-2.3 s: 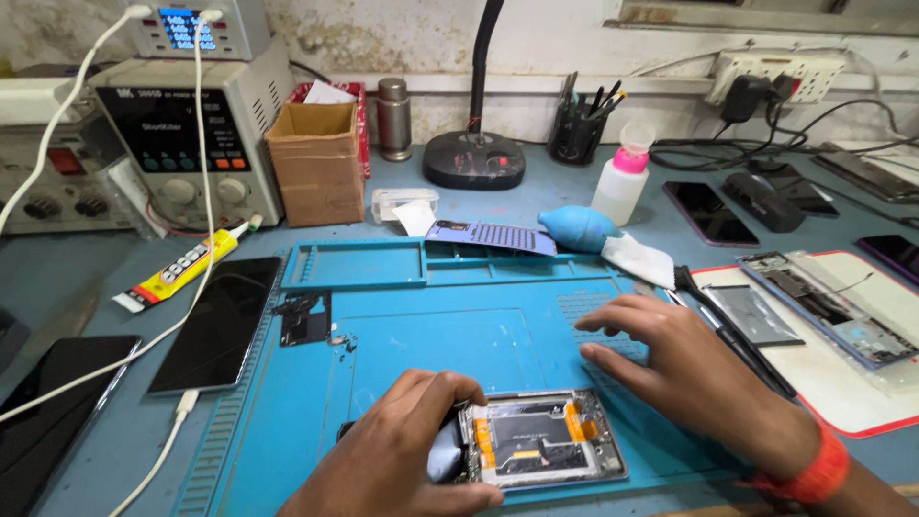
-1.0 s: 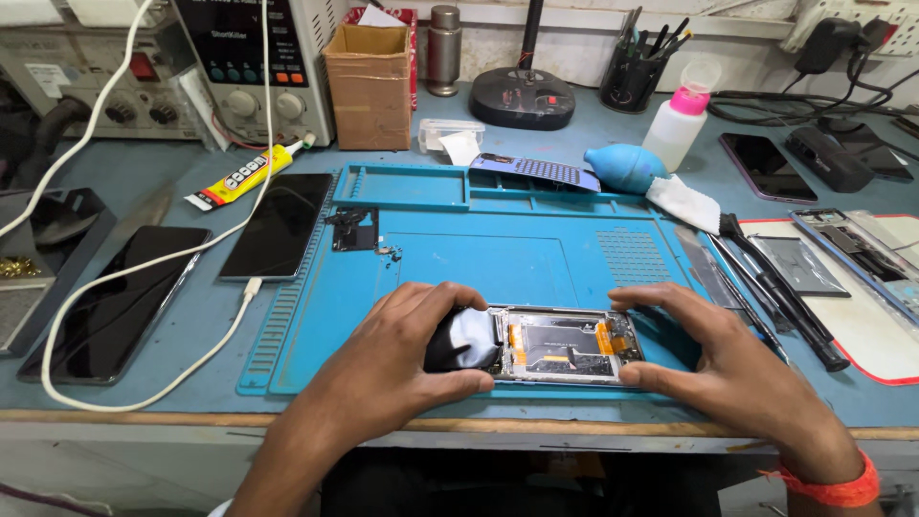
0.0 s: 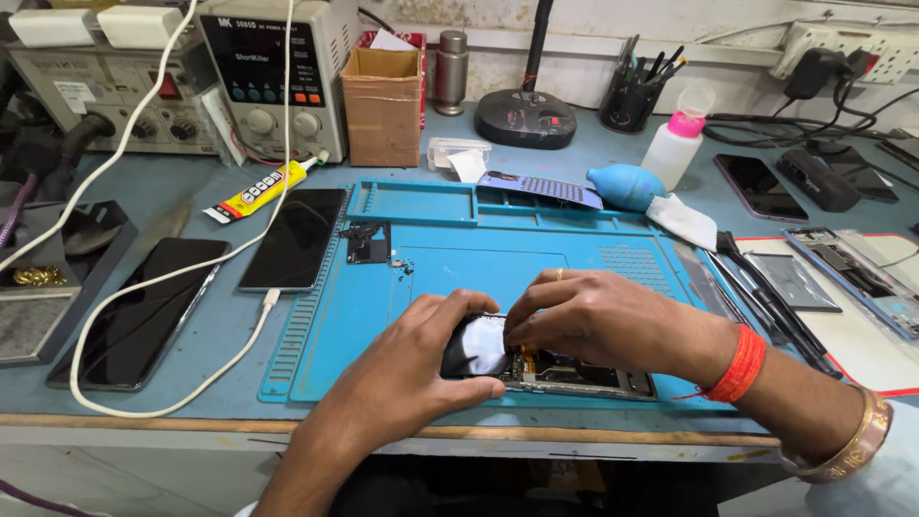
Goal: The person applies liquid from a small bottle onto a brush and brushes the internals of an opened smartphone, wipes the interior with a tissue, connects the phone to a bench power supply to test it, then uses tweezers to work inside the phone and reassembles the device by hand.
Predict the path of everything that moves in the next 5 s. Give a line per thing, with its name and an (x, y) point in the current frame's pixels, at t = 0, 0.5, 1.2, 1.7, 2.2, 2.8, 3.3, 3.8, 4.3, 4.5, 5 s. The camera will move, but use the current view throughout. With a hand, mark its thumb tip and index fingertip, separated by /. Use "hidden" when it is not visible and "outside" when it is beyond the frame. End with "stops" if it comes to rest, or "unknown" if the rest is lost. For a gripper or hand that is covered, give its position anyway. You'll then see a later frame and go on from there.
black flex cable with orange ends: (563, 356) (565, 359) (583, 345) (598, 334) (598, 341) (609, 340) (611, 345) stops
right hand: (539, 354)/(511, 346) (552, 360)/(517, 345) (567, 325)/(558, 309) (572, 350)/(545, 323) (584, 343)/(569, 342) (592, 325)/(600, 333) (600, 315)/(595, 326) (610, 300)/(607, 312) (608, 302)/(604, 310) (602, 331)/(585, 316) (601, 340)/(601, 340)

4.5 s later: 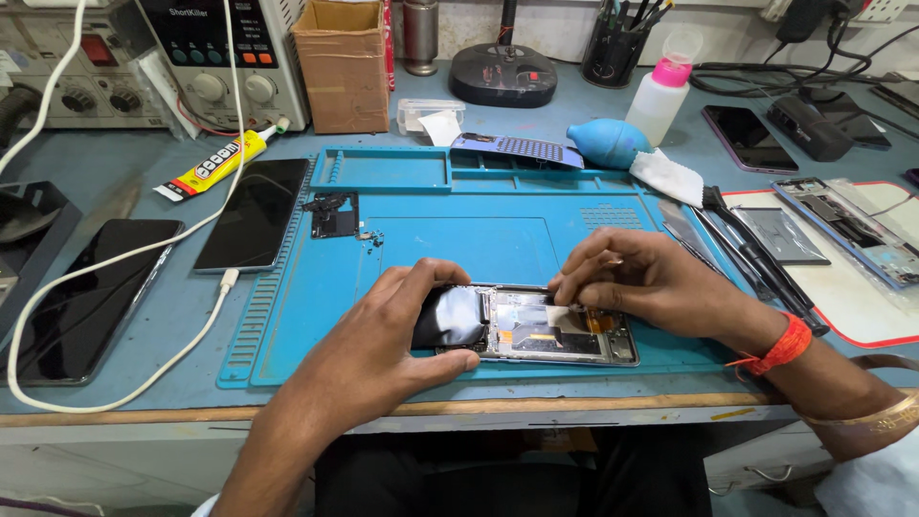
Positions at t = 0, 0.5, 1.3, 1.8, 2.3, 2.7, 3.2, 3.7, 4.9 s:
black flex cable with orange ends: (599, 312) (600, 309) (602, 299) (606, 294) (620, 283) (619, 245) (517, 211) (485, 203) (485, 203)
left hand: (475, 365)/(458, 287) (475, 366)/(460, 285) (474, 365)/(461, 284) (474, 364)/(460, 285) (472, 366)/(458, 285) (475, 364)/(460, 283) (476, 365)/(459, 286) (481, 370)/(462, 289) (475, 370)/(474, 263)
right hand: (586, 295)/(568, 281) (585, 305)/(585, 305) (603, 286)/(611, 283) (604, 285)/(609, 286) (610, 273)/(616, 271) (608, 250)/(596, 230) (520, 216)/(516, 182) (537, 167)/(532, 92) (620, 359)/(620, 257)

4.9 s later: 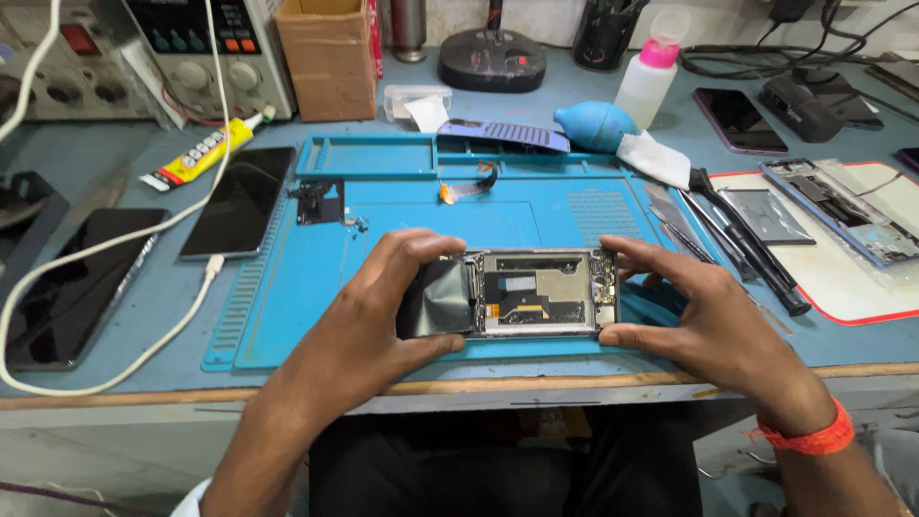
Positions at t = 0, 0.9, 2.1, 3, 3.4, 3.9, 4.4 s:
silver metal tweezers: (717, 234) (717, 234) (717, 234) (717, 234) (716, 229) (742, 212) (689, 210)
left hand: (460, 351)/(456, 245) (461, 351)/(456, 245) (461, 349)/(455, 241) (466, 344)/(458, 258) stops
right hand: (605, 339)/(606, 238) (603, 342)/(608, 240) (602, 339)/(604, 236) (723, 245)/(735, 215) (707, 222)/(709, 201) (762, 223)/(760, 202) (682, 221)/(669, 211)

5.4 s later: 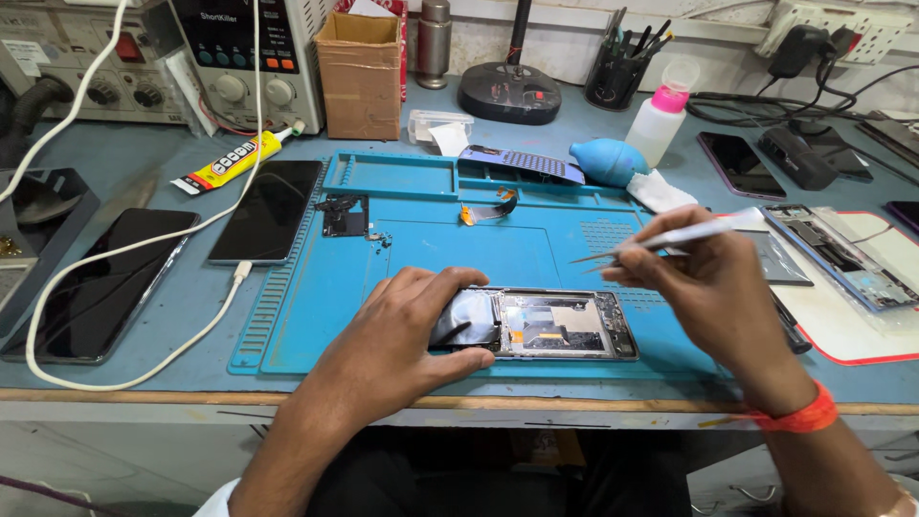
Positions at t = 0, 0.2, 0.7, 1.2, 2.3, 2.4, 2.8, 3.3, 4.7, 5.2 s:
silver metal tweezers: (668, 240) (610, 250) (579, 262) (581, 266) (626, 268) (629, 267) (652, 268) (699, 282) (660, 276) (653, 290)
right hand: (632, 253)/(635, 244) (585, 267)/(583, 256) (562, 284)/(570, 263) (566, 287)/(573, 269) (608, 290)/(617, 268) (609, 291)/(619, 269) (630, 289)/(641, 267) (667, 302)/(685, 275) (636, 296)/(648, 268) (629, 313)/(646, 284)

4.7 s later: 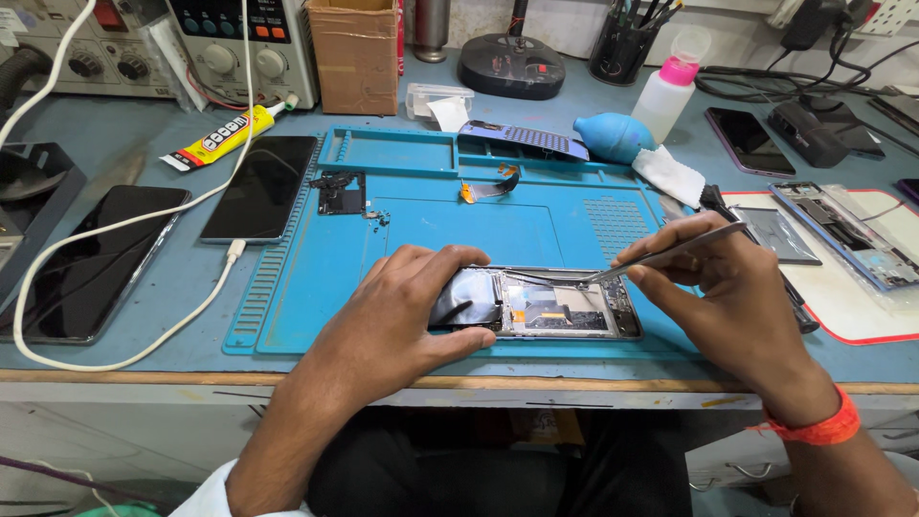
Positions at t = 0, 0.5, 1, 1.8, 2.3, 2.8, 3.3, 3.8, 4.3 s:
silver metal tweezers: (666, 254) (660, 269) (723, 332) (684, 384) (677, 382) (719, 376) stops
left hand: (489, 342)/(480, 264) (489, 344)/(478, 265) (489, 342)/(480, 262) (514, 415)/(528, 293) (512, 408)/(538, 297) (518, 410)/(541, 299) (553, 412)/(573, 310) (570, 412)/(584, 314) (589, 411)/(590, 312)
right hand: (640, 275)/(654, 247) (633, 292)/(652, 263) (685, 358)/(706, 331) (651, 407)/(670, 384) (645, 404)/(661, 378) (691, 398)/(716, 365) (688, 402)/(711, 372) stops

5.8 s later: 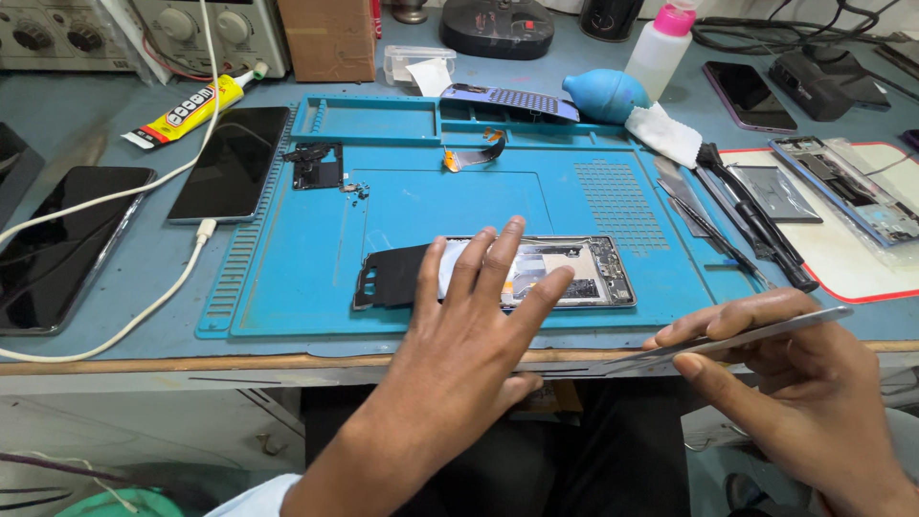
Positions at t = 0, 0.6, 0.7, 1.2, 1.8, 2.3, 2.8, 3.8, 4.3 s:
silver metal tweezers: (729, 339) (762, 336) (764, 336) (769, 334) (760, 334) (778, 315) (775, 272) stops
left hand: (533, 384)/(564, 269) (593, 383)/(617, 264) (597, 387)/(623, 269) (510, 386)/(527, 266) (569, 512)/(511, 475) (477, 273)/(469, 219) (487, 331)/(469, 208) (476, 324)/(459, 222) (485, 332)/(466, 251)
right hand: (693, 364)/(716, 333) (720, 363)/(746, 322) (723, 361)/(750, 320) (723, 359)/(748, 320) (720, 354)/(740, 313) (732, 330)/(764, 297) (744, 274)/(773, 251) (761, 272)/(794, 251) (781, 283)/(790, 273)

